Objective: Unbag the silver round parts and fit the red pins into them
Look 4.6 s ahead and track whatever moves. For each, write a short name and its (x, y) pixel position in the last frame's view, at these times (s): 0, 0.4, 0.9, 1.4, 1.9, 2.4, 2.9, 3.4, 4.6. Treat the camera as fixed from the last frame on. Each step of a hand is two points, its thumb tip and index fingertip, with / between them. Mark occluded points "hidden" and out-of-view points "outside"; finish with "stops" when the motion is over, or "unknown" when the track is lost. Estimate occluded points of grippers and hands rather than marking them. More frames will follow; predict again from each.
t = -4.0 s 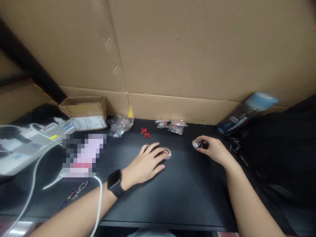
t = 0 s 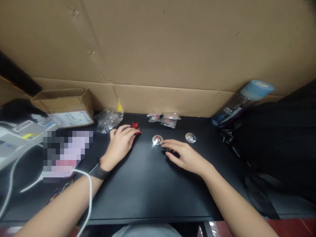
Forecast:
silver round disc: (167, 150) (168, 147) (162, 153) (158, 153) (157, 157) (155, 156) stops
small red pin: (139, 132) (137, 135) (152, 149) (155, 151) (156, 156) (154, 157) (151, 157) (148, 154) (150, 154)
left hand: (134, 135)/(139, 132) (134, 135)/(135, 136) (150, 150)/(154, 148) (151, 151)/(156, 149) (152, 155)/(155, 155) (150, 155)/(153, 156) (150, 154)/(153, 156) (152, 153)/(153, 157) (156, 161)/(156, 144)
right hand: (168, 154)/(159, 147) (168, 153)/(165, 140) (161, 162)/(160, 144) (157, 163)/(159, 144) (156, 169)/(163, 144) (155, 169)/(160, 146) (153, 169)/(157, 150) (153, 166)/(155, 153) (156, 162)/(156, 155)

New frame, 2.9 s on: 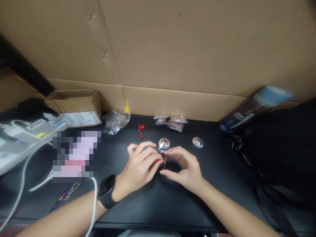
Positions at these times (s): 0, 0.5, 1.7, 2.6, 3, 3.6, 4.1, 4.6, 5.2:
silver round disc: (163, 161) (162, 160) (163, 159) (159, 160) (168, 155) (179, 146) hidden hidden hidden
small red pin: (160, 161) (156, 159) (158, 159) (164, 158) (171, 152) hidden hidden hidden hidden
left hand: (159, 159)/(162, 160) (160, 158)/(161, 161) (165, 167)/(165, 148) (160, 167)/(164, 157) (162, 168)/(166, 151) (141, 139)/(144, 134) (160, 159)/(167, 147) (158, 160)/(167, 149) (125, 134)/(124, 128)
right hand: (162, 175)/(167, 155) (161, 171)/(165, 158) (164, 167)/(165, 160) (170, 158)/(169, 158) (176, 152)/(175, 153) (183, 146)/(180, 144) (174, 150)/(164, 147) (171, 149)/(160, 145) (175, 149)/(167, 143)

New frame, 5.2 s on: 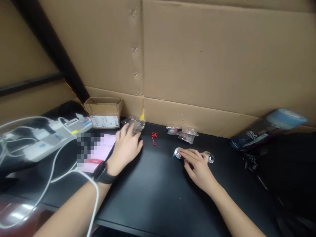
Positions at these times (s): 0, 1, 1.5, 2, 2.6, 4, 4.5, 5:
silver round disc with red pin: (178, 153) (178, 153) (178, 153) (178, 153) (178, 153) (185, 160) (187, 154) (187, 158)
silver round disc: hidden hidden hidden hidden hidden (195, 159) (196, 153) (186, 158)
small clear plastic bag: (133, 125) (135, 126) (136, 124) (135, 117) (173, 151) (156, 153) stops
left hand: (141, 139)/(140, 134) (137, 135)/(136, 126) (137, 132)/(130, 118) (128, 122)/(129, 115) (163, 161)/(167, 153) (179, 155)/(177, 157) (181, 149)/(180, 152) (182, 157)/(183, 159)
right hand: (186, 159)/(178, 153) (187, 161)/(178, 154) (186, 162)/(178, 155) (186, 163)/(178, 155) (186, 162)/(179, 155) (200, 156)/(194, 154) (199, 153)/(197, 153) (189, 159)/(184, 157)

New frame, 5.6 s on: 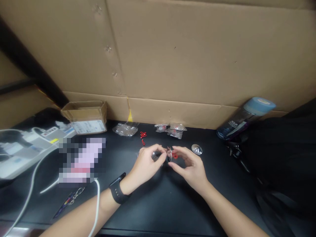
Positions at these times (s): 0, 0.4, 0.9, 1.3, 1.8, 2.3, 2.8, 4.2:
silver round disc with red pin: (168, 154) (170, 159) (168, 159) (165, 162) (164, 165) (162, 165) (158, 166) (155, 164)
silver round disc: (171, 155) (172, 160) (169, 160) (166, 163) (164, 166) (163, 167) (159, 168) (156, 166)
small clear plastic bag: (155, 157) (153, 161) (151, 166) (148, 166) (151, 165) stops
left hand: (166, 154)/(166, 156) (163, 152)/(166, 152) (144, 176)/(160, 158) (144, 171)/(155, 156) (152, 175)/(158, 156) stops
right hand: (171, 164)/(173, 147) (171, 166)/(170, 155) (169, 167)/(171, 158) (166, 170)/(169, 162) (164, 173)/(166, 167) (164, 173)/(165, 168) (161, 174)/(163, 169) (158, 171)/(159, 165)

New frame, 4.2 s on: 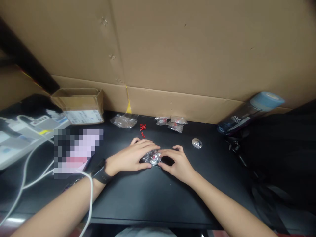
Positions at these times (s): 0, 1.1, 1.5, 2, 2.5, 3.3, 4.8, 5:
silver round disc with red pin: (155, 157) (156, 153) (151, 152) (150, 154) (148, 153) (152, 149) hidden hidden
small clear plastic bag: (152, 157) (153, 153) (152, 154) (151, 155) (155, 155) (156, 153) (161, 150) (162, 150)
left hand: (153, 167)/(160, 149) (153, 162)/(159, 147) (151, 161)/(157, 146) (152, 163)/(159, 147) (147, 161)/(156, 149) (154, 159)/(150, 155) (157, 146)/(156, 138) (159, 146)/(158, 141)
right hand: (159, 164)/(159, 158) (161, 160)/(159, 162) (161, 160)/(155, 159) (163, 160)/(151, 154) (174, 156)/(164, 150) (160, 156)/(160, 157) (169, 153)/(165, 150) (170, 153)/(166, 150)

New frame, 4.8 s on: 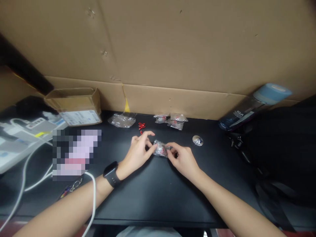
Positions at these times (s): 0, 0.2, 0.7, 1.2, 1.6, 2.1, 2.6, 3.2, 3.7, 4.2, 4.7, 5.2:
small clear plastic bag: (160, 149) (161, 149) (164, 150) (164, 152) (165, 152) (165, 152) (165, 150) (165, 151) (165, 150) (165, 151) (162, 153) (164, 154)
left hand: (156, 145)/(155, 137) (158, 145)/(157, 140) (161, 150)/(163, 145) (161, 152)/(162, 147) (159, 154)/(167, 147) (159, 155)/(167, 147) (127, 127)/(117, 113) (117, 122)/(107, 113) (119, 122)/(110, 113) (130, 127)/(123, 118) (160, 163)/(165, 145) (160, 164)/(169, 152)
right hand: (169, 151)/(165, 149) (170, 151)/(165, 149) (172, 151)/(168, 149) (172, 149)/(168, 148) (173, 150)/(168, 146) (174, 149)/(168, 145) (174, 149)/(169, 145) (173, 150)/(170, 145) (173, 150)/(170, 146) (174, 150)/(170, 145) (172, 150)/(168, 145) (172, 150)/(166, 145)

